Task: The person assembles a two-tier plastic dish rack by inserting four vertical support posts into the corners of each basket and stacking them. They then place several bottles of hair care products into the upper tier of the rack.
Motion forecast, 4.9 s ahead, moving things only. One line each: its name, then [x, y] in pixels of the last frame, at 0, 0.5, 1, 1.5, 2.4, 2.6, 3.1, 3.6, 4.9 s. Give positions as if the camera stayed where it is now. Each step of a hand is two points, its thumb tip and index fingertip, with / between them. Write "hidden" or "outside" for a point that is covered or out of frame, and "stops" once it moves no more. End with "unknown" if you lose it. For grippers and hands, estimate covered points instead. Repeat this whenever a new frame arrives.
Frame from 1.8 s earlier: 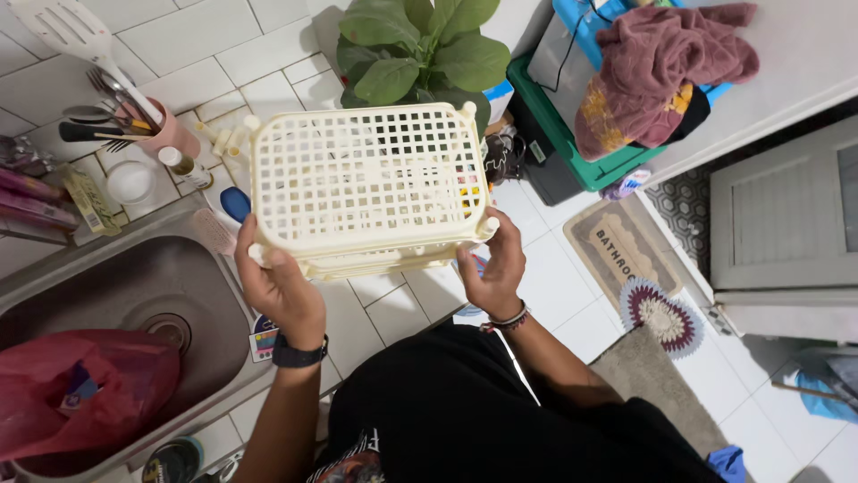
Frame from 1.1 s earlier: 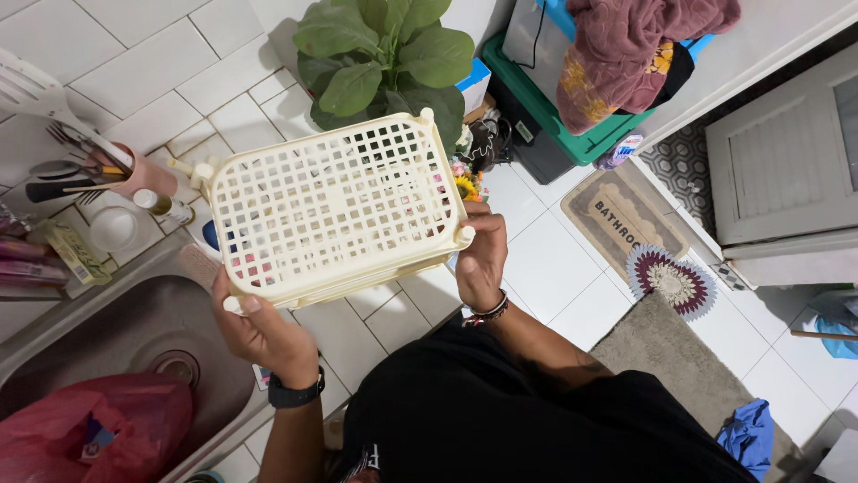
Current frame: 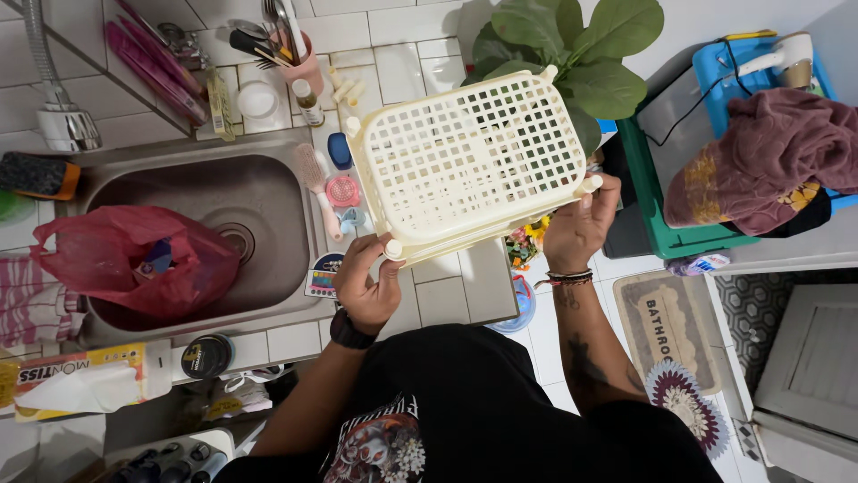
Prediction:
cream plastic tiered basket rack: [471, 166] [454, 196] [468, 186] [452, 170] [426, 143] [440, 145] [460, 152] [453, 169] [466, 203]
left hand: [401, 253]/[384, 241] [397, 297]/[378, 281] [425, 312]/[413, 294] [373, 228]/[383, 195] [404, 184]/[429, 181] [425, 220]/[448, 227] [492, 247]/[499, 231] [437, 214]/[419, 187] [405, 186]/[407, 164]
right hand: [591, 196]/[591, 180] [577, 212]/[571, 196] [580, 133]/[559, 126] [532, 71]/[514, 73] [451, 176]/[439, 143] [474, 174]/[462, 140] [442, 180]/[450, 135] [488, 232]/[462, 160] [378, 132]/[360, 100]

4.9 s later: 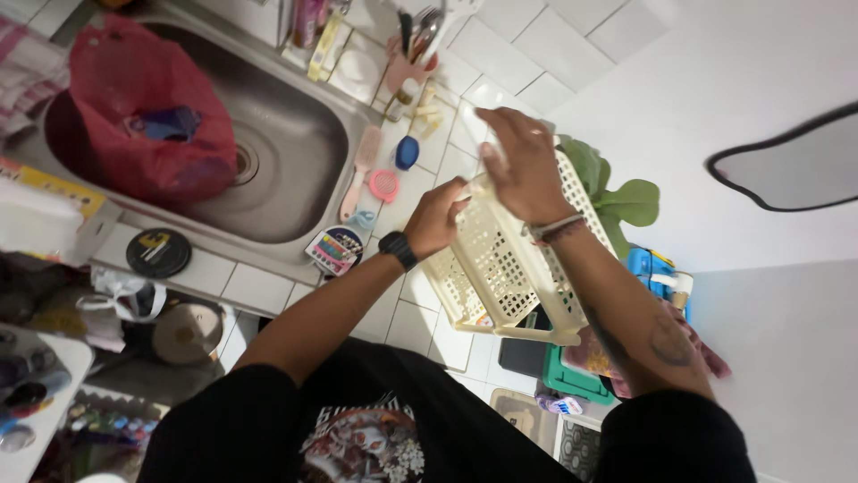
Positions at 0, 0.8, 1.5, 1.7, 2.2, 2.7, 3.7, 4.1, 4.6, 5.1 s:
cream plastic tiered basket rack: [516, 248] [486, 236] [500, 213] [508, 204] [508, 215] [509, 238] [516, 231] [511, 242] [540, 223] [538, 232]
left hand: [458, 203]/[472, 186] [501, 319]/[510, 301] [459, 260]/[455, 252] [455, 257]/[460, 246] [444, 270]/[451, 258] [474, 171]/[478, 148] [485, 150]/[488, 124] [472, 155]/[481, 123] [486, 145]/[481, 92] [504, 249]/[532, 225]
right hand: [486, 149]/[484, 113] [484, 173]/[486, 175] [424, 195]/[412, 165] [413, 205]/[404, 164] [555, 95]/[548, 90] [500, 88]/[500, 129] [569, 106]/[551, 128] [568, 111]/[551, 129] [623, 182]/[642, 147] [555, 258]/[589, 211]

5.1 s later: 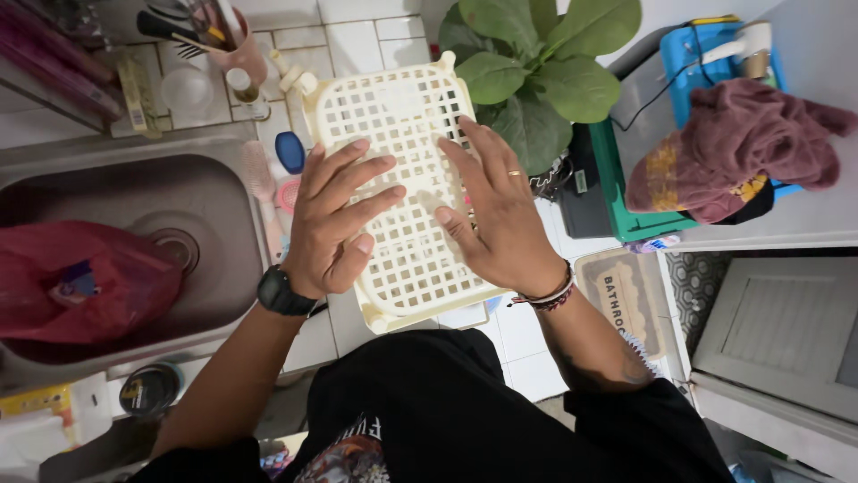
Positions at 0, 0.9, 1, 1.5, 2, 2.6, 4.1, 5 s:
cream plastic tiered basket rack: [402, 195] [417, 196] [419, 194] [383, 187] [403, 174] [439, 177] [428, 228] [385, 178]
left hand: [368, 234]/[398, 189] [391, 310]/[403, 285] [389, 297]/[405, 286] [299, 218]/[279, 197] [250, 165]/[210, 134] [340, 250]/[365, 248] [328, 244]/[336, 218] [243, 101]/[285, 99]
right hand: [437, 210]/[447, 143] [441, 284]/[444, 262] [445, 276]/[447, 257] [486, 287]/[477, 269] [544, 226]/[565, 180] [576, 146]/[556, 122] [539, 215]/[541, 153] [486, 202]/[490, 168]

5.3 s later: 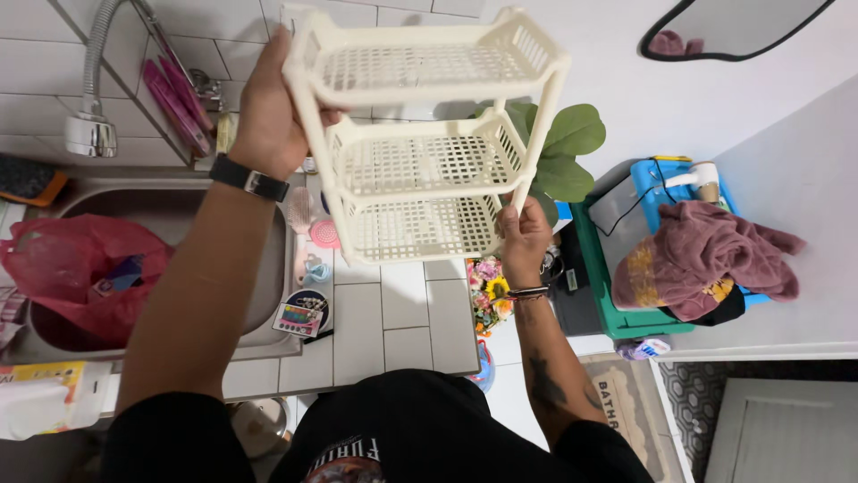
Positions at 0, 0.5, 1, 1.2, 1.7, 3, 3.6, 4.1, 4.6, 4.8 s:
cream plastic tiered basket rack: [422, 148] [447, 113] [447, 92] [450, 89] [435, 120] [428, 113] [462, 170] [441, 152] [449, 213] [444, 246]
left hand: [277, 34]/[327, 49] [354, 162]/[359, 142] [345, 142]/[347, 112] [363, 158]/[357, 119] [457, 222]/[455, 176] [355, 136]/[357, 123] [361, 200]/[372, 186] [420, 231]/[420, 204] [388, 238]/[382, 234] [373, 244]/[372, 259]
right hand: [509, 204]/[506, 196] [521, 173]/[518, 157] [531, 153]/[534, 137] [538, 146]/[533, 132] [509, 151]/[500, 147] [453, 242]/[460, 230] [466, 196]/[470, 184] [473, 217]/[476, 200] [530, 236]/[523, 231] [524, 246]/[515, 248]

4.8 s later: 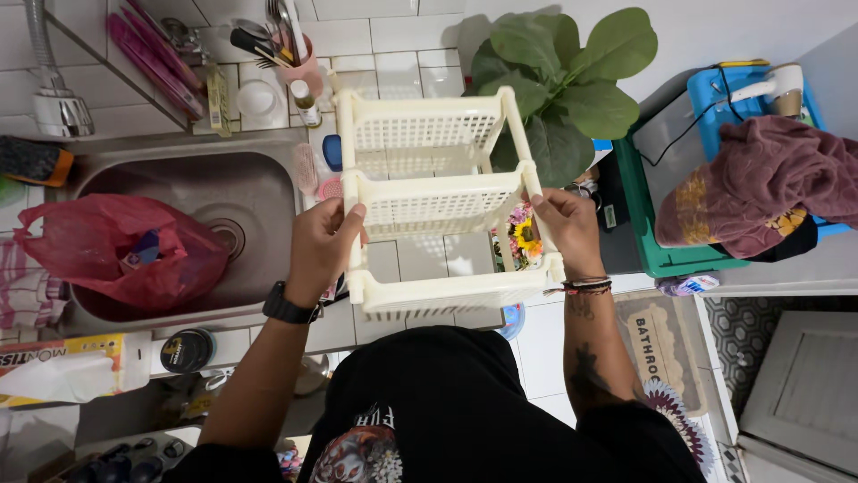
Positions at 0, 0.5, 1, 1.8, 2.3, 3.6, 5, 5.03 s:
cream plastic tiered basket rack: [442, 204] [439, 149] [432, 162] [459, 166] [447, 153] [449, 165] [440, 166] [440, 166]
left hand: [363, 209]/[364, 225] [365, 237]/[364, 226] [400, 286]/[396, 272] [381, 276]/[364, 253] [387, 245]/[382, 228] [367, 235]/[374, 257] [373, 95]/[371, 79] [379, 96]/[379, 81]
right hand: [534, 197]/[524, 199] [515, 219]/[515, 206] [502, 195]/[502, 175] [467, 169]/[477, 152] [462, 191]/[478, 169] [525, 93]/[503, 113] [586, 222]/[597, 204] [594, 233]/[606, 215]

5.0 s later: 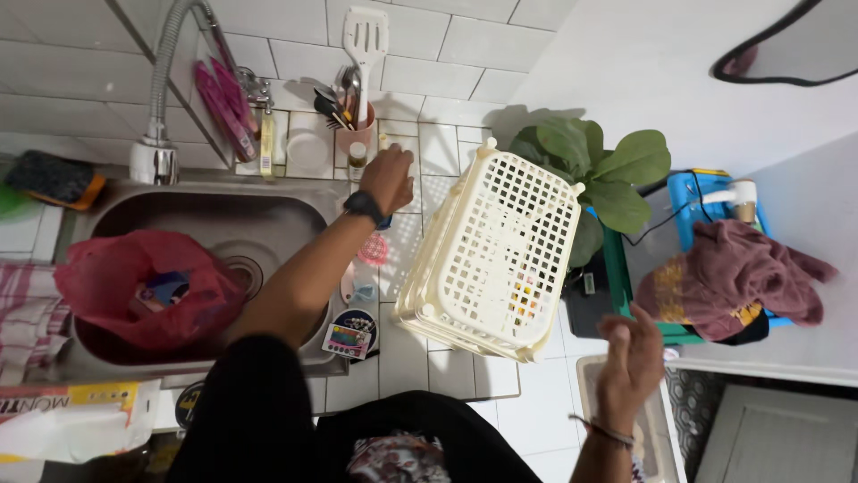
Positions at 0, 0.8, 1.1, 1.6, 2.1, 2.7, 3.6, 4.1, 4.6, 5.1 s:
cream plastic tiered basket rack: [493, 255] [493, 255] [493, 255] [493, 255] [428, 277] [436, 260] [447, 252] stops
short cream plastic peg foot: hidden [418, 192] [438, 277] [466, 208] [442, 127] [448, 112] [431, 137] stops
left hand: [407, 180]/[407, 167] [412, 208]/[401, 187] [424, 311]/[415, 285] [369, 337]/[339, 290] [365, 337]/[380, 301] [373, 329]/[385, 321] [374, 324]/[385, 317] [369, 330]/[381, 320] [317, 315]/[336, 302] [363, 172]/[364, 147]
right hand: [621, 326]/[630, 308] [607, 298]/[613, 282] [474, 301]/[482, 256] [468, 219]/[466, 202] [441, 138]/[431, 123] [428, 117]/[434, 107] [422, 150]/[409, 142] [424, 162]/[413, 147] [552, 189]/[562, 170] [658, 356]/[658, 352]

